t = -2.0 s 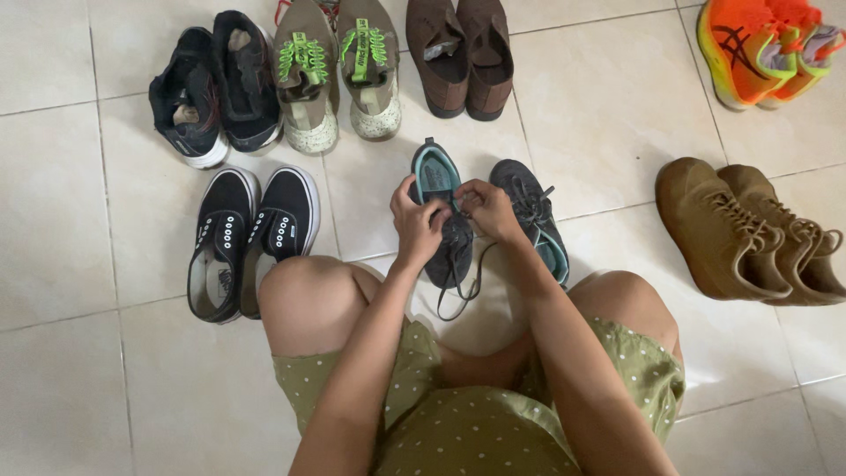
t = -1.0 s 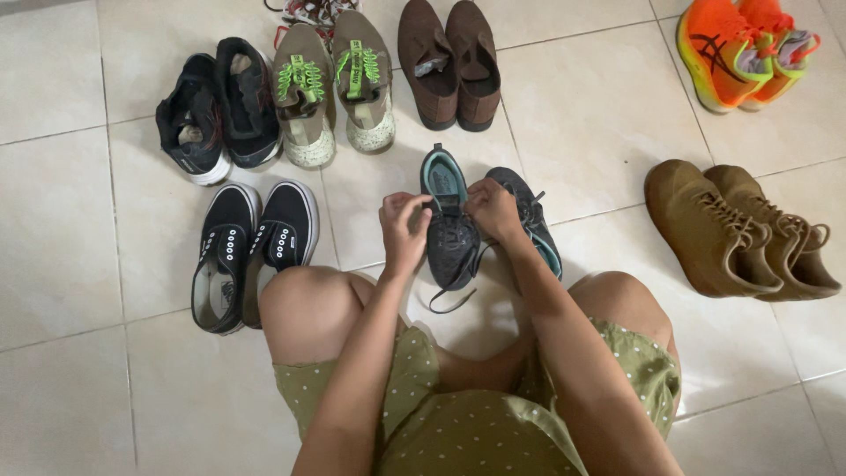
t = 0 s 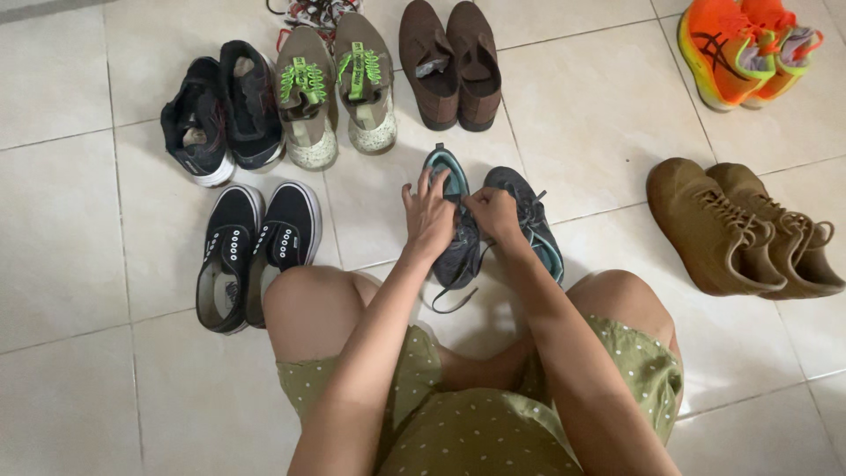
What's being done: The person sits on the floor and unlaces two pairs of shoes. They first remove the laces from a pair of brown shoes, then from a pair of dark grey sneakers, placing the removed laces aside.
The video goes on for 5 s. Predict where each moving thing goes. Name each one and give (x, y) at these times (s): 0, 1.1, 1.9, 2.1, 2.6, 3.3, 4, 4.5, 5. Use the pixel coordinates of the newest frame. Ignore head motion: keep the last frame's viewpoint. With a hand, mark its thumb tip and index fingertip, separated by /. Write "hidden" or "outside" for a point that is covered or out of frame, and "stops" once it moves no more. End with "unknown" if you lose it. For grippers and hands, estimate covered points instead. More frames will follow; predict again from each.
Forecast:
dark grey sneaker with teal lining: (453, 222) (448, 221) (454, 224) (457, 223) (456, 223) (448, 232) (451, 235) stops
dark grey shoelace: (463, 264) (449, 248) (384, 219) (413, 228) (456, 235) (455, 242) (466, 243) (450, 253) (445, 243)
left hand: (453, 217)/(451, 213) (446, 232)/(444, 218) (307, 204)/(311, 204) (364, 203)/(369, 200) (415, 235)/(427, 195) (449, 216)/(442, 212) (452, 221)/(444, 212) (435, 280)/(427, 261) (415, 208)/(428, 196)
right hand: (465, 200)/(473, 202) (463, 202)/(471, 205) (473, 207)/(482, 206) (471, 207)/(481, 207) (474, 223)/(471, 217) (454, 243)/(454, 239) (473, 249)/(468, 254) (460, 262)/(458, 258) (458, 261)/(456, 258)

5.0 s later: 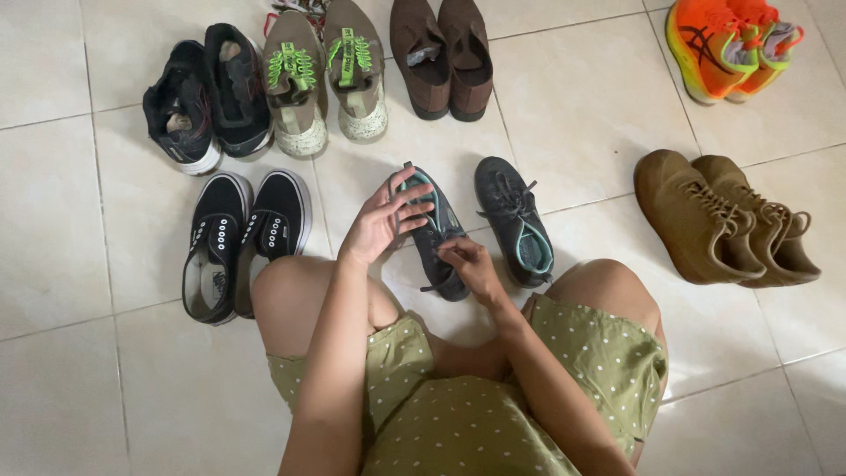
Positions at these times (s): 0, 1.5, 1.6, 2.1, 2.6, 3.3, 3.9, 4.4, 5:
dark grey sneaker with teal lining: (436, 233) (438, 231) (441, 229) (437, 221) (441, 219) stops
dark grey shoelace: (430, 235) (456, 265) (454, 257) (447, 234) (442, 261) (440, 230) (445, 260) (427, 258) (437, 273)
left hand: (399, 200)/(412, 188) (430, 224)/(425, 211) (432, 222)/(427, 209) (430, 217)/(427, 205) stops
right hand: (443, 254)/(440, 251) (454, 278)/(463, 277) (450, 267)/(465, 266) (433, 237)/(441, 239) (457, 316)/(456, 317) (434, 235)/(439, 234) (449, 294)/(456, 291) (433, 229)/(440, 232) (438, 260)/(447, 261)

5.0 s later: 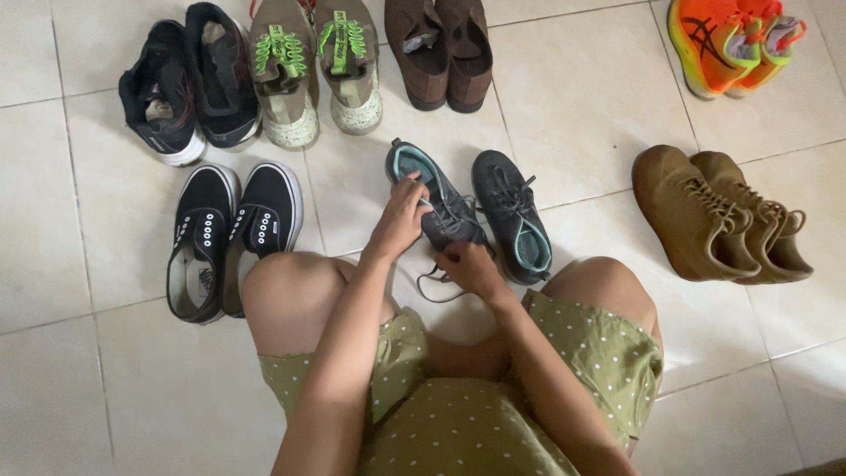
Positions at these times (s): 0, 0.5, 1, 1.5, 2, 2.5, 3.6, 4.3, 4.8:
dark grey sneaker with teal lining: (440, 209) (438, 211) (438, 214) (437, 214) (436, 222) (425, 227) (423, 227) (410, 210) (437, 222)
dark grey shoelace: (436, 271) (437, 277) (439, 276) (426, 261) (422, 266) (415, 271) (414, 268) (432, 233) (436, 247)
left hand: (429, 207)/(425, 197) (433, 217)/(425, 204) (434, 220)/(437, 216) (407, 197)/(418, 182) (425, 205)/(423, 220) (429, 215)/(429, 219) (417, 213)/(418, 213) (358, 197)/(369, 196) (415, 232)/(409, 230)
right hand: (436, 257)/(445, 258) (443, 204)/(457, 195) (449, 193)/(454, 190) (455, 192)/(458, 189) (451, 200)/(453, 194) (435, 259)/(450, 257) (432, 212)/(442, 208) (442, 210)/(447, 209) (452, 206)/(454, 202)

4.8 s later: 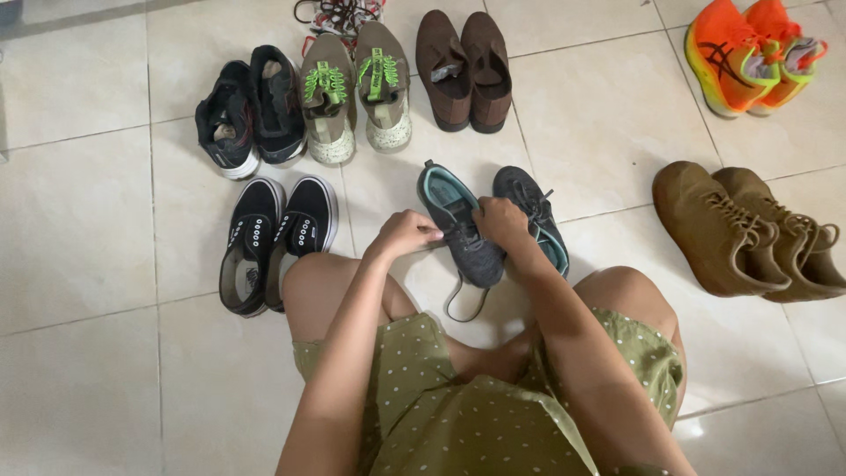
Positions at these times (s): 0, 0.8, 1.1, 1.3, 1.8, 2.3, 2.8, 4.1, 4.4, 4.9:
dark grey shoelace: (457, 246) (430, 225) (452, 203) (460, 215) (463, 224) (468, 232) (480, 234) (471, 246) stops
left hand: (439, 234)/(435, 232) (391, 183)/(396, 181) (447, 140)/(457, 129) (461, 171)/(455, 132) (455, 256)/(445, 188) (474, 269)/(447, 199) (475, 267)/(450, 198) (467, 254)/(436, 200) stops
right hand: (475, 211)/(478, 208) (473, 208)/(485, 212) (470, 225)/(470, 216) (465, 240)/(467, 228) (474, 236)/(470, 234) (472, 240)/(471, 236) (490, 229)/(485, 234) (471, 255)/(474, 265) (471, 254)/(478, 252) (476, 257)/(479, 272)

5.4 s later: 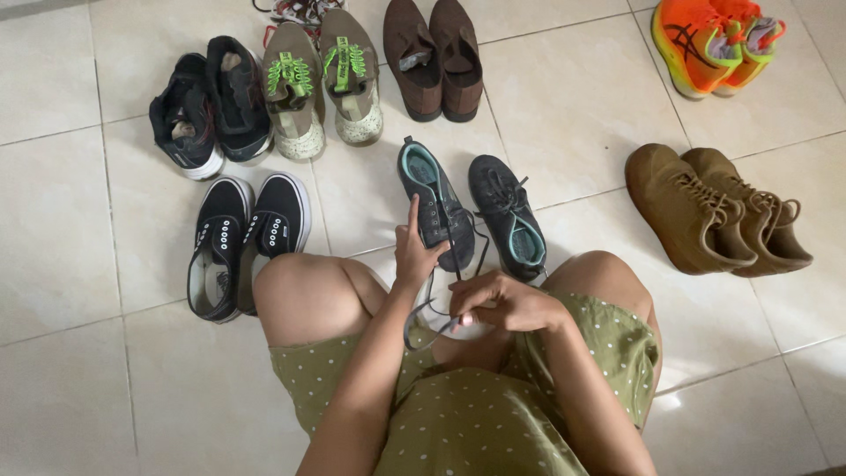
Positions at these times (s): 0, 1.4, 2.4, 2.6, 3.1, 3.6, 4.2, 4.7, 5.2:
dark grey shoelace: (456, 271) (419, 276) (405, 242) (374, 216) (406, 217) (418, 219) (428, 230) (429, 225) (430, 223)
left hand: (450, 247)/(413, 196) (414, 219)/(418, 210) (393, 220)/(395, 215) (408, 228)/(406, 224) (432, 236)/(431, 223) (439, 225)/(440, 224) (423, 238)/(426, 233) (424, 234)/(428, 227) (433, 220)/(439, 224)
right hand: (463, 315)/(453, 317) (426, 283)/(414, 261) (408, 241)/(400, 232) (387, 210)/(365, 191) (451, 221)/(450, 210) (454, 227)/(462, 219) (452, 223)/(464, 220) stops

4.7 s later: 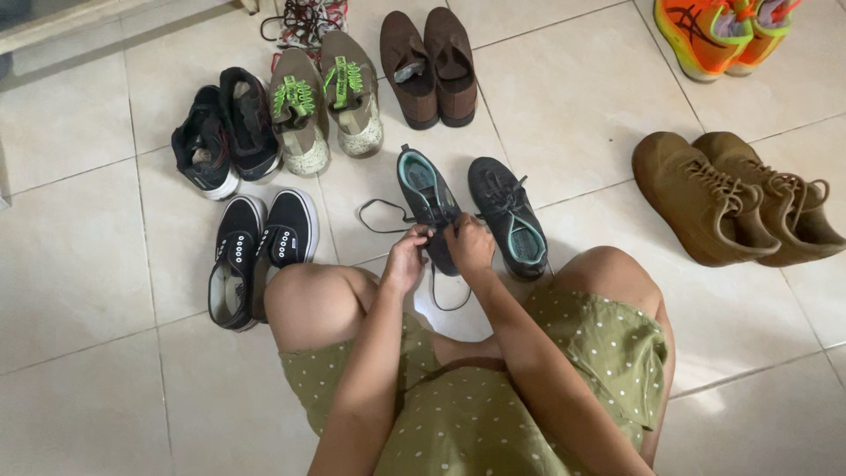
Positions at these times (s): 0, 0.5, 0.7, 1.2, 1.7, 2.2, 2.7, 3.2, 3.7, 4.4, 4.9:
dark grey shoelace: (427, 231) (428, 229) (430, 225) (428, 231) (424, 234) (426, 239) (419, 250) (406, 238) (383, 241) (391, 237) (395, 180)
left hand: (423, 241)/(427, 233) (432, 226)/(438, 230) (443, 221)/(445, 228) (428, 233)/(436, 236) (423, 230)/(426, 246) (417, 243)/(422, 253) (416, 259)/(421, 268) (414, 242)/(402, 228) (437, 234)/(437, 229) (378, 223)/(376, 220) (425, 201)/(423, 170)
right hand: (449, 225)/(458, 227) (449, 224)/(459, 227) (449, 223)/(459, 228) (454, 225)/(460, 228) (453, 224)/(458, 227) (454, 226)/(460, 229) (454, 227)/(458, 231) (454, 228)/(458, 231) (451, 229)/(455, 232) (453, 229)/(457, 233) (455, 241)/(454, 232)

